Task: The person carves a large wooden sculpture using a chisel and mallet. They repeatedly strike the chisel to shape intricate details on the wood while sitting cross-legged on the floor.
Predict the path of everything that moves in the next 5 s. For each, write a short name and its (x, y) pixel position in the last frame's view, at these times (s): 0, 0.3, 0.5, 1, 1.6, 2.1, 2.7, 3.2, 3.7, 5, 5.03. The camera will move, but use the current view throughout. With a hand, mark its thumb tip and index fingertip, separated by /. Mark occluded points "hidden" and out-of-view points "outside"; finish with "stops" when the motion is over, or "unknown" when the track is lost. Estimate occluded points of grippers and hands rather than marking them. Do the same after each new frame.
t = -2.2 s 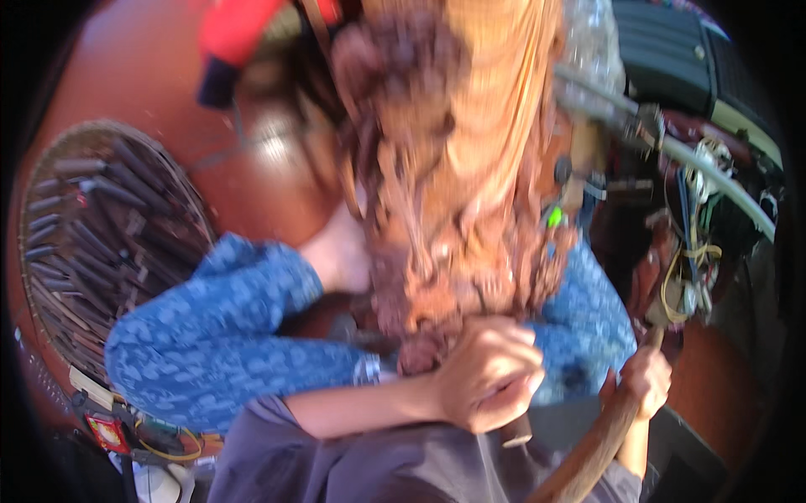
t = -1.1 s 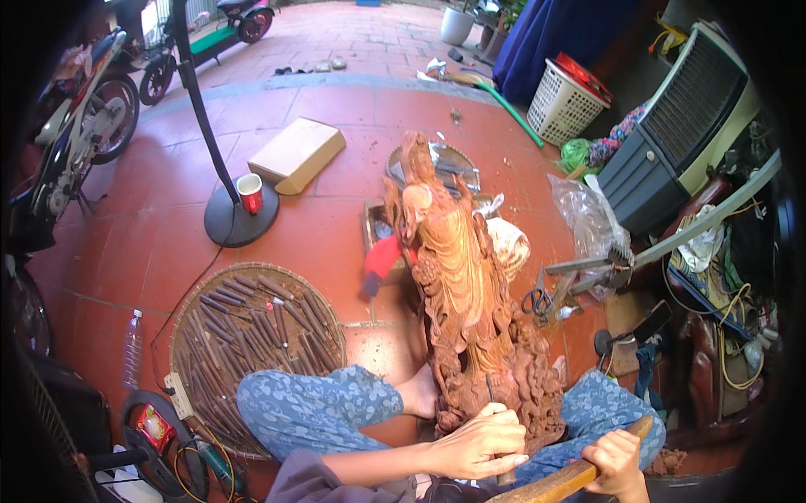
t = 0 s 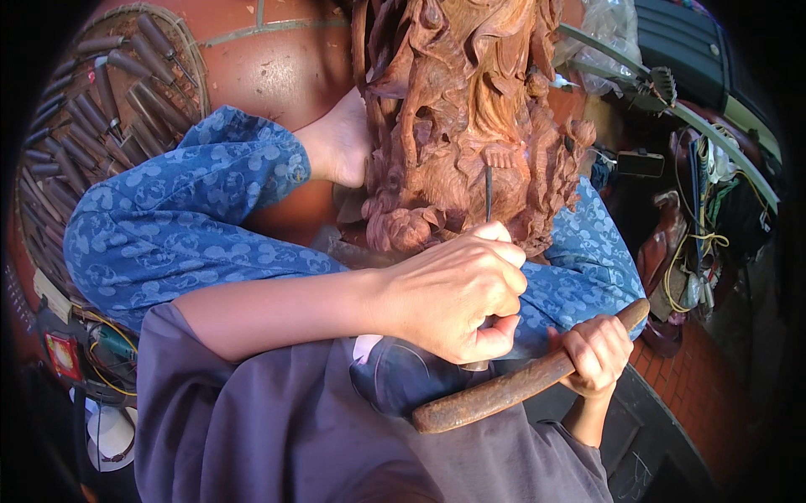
long wooden mallet: (529, 380) (527, 379) (524, 378) (524, 377) (521, 378) (520, 378) (519, 377) (522, 379) (558, 375) (557, 390) (558, 384)
right hand: (550, 329)/(567, 336) (549, 326)/(566, 333) (546, 327)/(563, 332) (542, 328)/(561, 332) (541, 328)/(558, 332) (539, 328)/(557, 333) (538, 328)/(556, 330) (539, 329)/(561, 335) (586, 315)/(604, 332) (584, 309)/(605, 327) (587, 307)/(607, 326)

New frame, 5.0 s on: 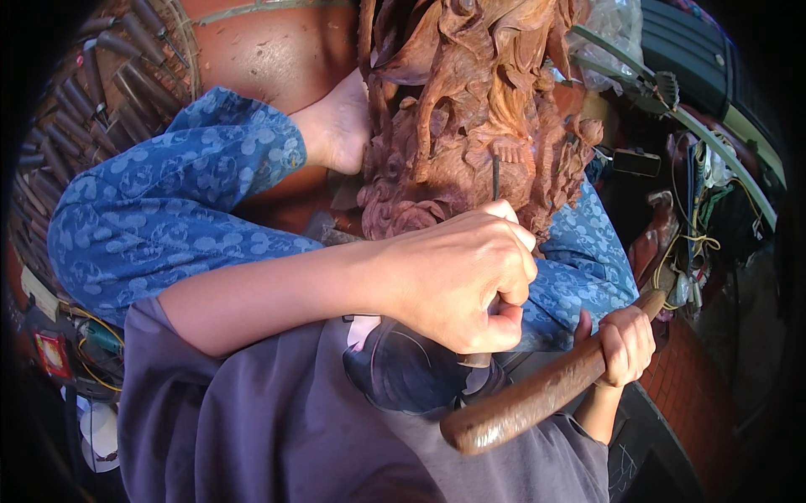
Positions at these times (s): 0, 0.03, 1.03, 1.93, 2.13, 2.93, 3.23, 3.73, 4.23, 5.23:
wooden-handled chisel: (489, 264) (490, 262) (499, 257) (430, 306) (420, 239) (463, 280) (557, 312) (557, 311) (537, 288) (407, 189)
long wooden mallet: (557, 384) (557, 378) (598, 394) (634, 272) (621, 248) (608, 237) (619, 231) (623, 233) (622, 230) (576, 212)
left hand: (500, 326)/(477, 314) (498, 325)/(476, 312) (527, 310)/(489, 291) (512, 407)/(482, 341) (417, 262)/(412, 207) (485, 313)/(466, 236) (602, 405)/(606, 368) (624, 400)/(597, 360) (585, 390)/(578, 343) (460, 196)/(464, 178)
right hand: (585, 304)/(605, 323) (587, 303)/(608, 322) (633, 313)/(651, 326) (644, 269)/(655, 259) (611, 263)/(621, 250) (621, 257)/(628, 244) (624, 257)/(631, 244) (627, 263)/(625, 229) (627, 257)/(632, 237) (622, 246)/(634, 211)

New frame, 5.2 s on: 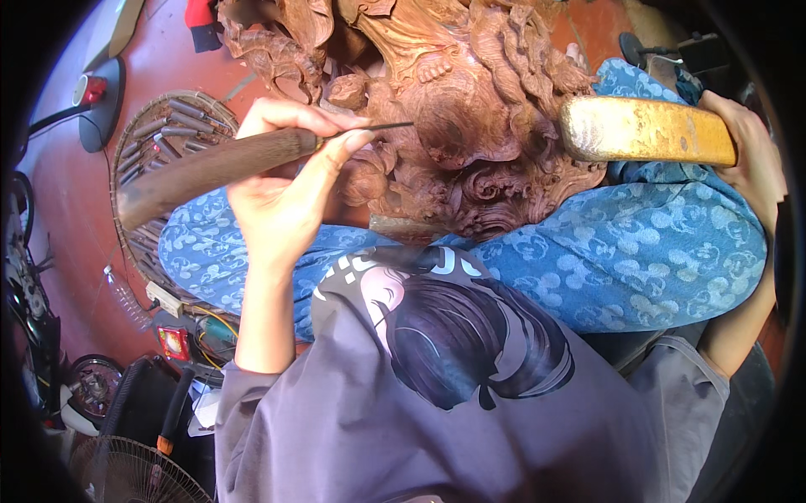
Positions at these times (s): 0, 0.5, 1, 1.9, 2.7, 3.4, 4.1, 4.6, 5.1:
wooden-handled chisel: (258, 153) (300, 108) (305, 109) hidden hidden hidden (195, 212) (562, 237) (446, 159)
long wooden mallet: (649, 131) (648, 131) (647, 123) (395, 50) (444, 112) (465, 178) (702, 265) hidden (727, 192)
left hand: (355, 138)/(323, 123) (387, 91)/(371, 86) (392, 89)/(378, 85) (369, 96)/(366, 83) (365, 105)/(362, 90) (363, 110)/(357, 88) (312, 130)/(304, 147) (634, 392)/(659, 279) (460, 291)/(469, 236)
right hand: (722, 160)/(709, 99) (701, 152)/(708, 99) (694, 146)/(707, 97) unknown

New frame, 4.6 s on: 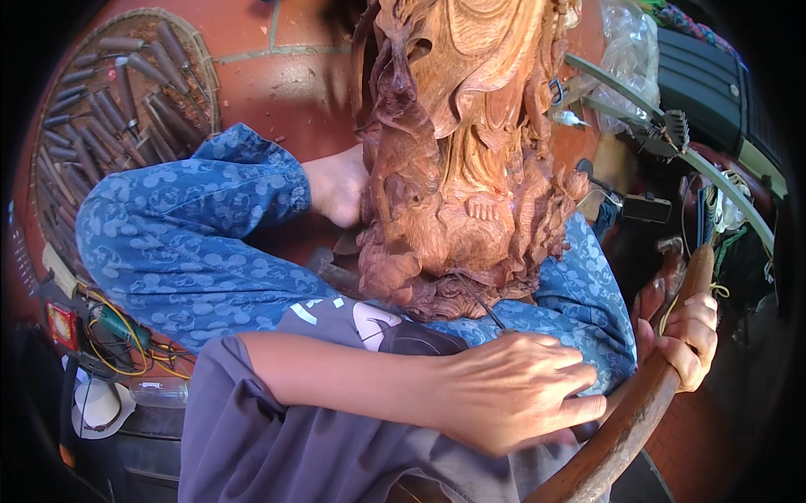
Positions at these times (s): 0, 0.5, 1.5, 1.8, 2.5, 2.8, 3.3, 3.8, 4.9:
wooden-handled chisel: (531, 371) (486, 314) (481, 308) (479, 310) (480, 310) (484, 314) (472, 318) (469, 317) (483, 324)
long wooden mallet: (642, 405) (619, 376) (608, 376) (606, 374) (606, 376) (611, 384) (612, 408) (610, 415) (602, 398)
left hand: (563, 444)/(578, 403) (537, 426)/(504, 380) (519, 405)/(482, 373) (519, 408)/(480, 374) (518, 407)/(480, 374) (514, 396)/(494, 374) (490, 377)/(475, 366) (486, 367)/(473, 356) (507, 402)/(488, 374)
right hand: (634, 315)/(658, 341) (604, 285)/(635, 298) (595, 281)/(626, 289) (595, 285)/(625, 289) (591, 287)/(624, 290) (600, 289)/(633, 299) (647, 300)/(658, 326) (639, 301)/(651, 322) (625, 281)/(642, 301)

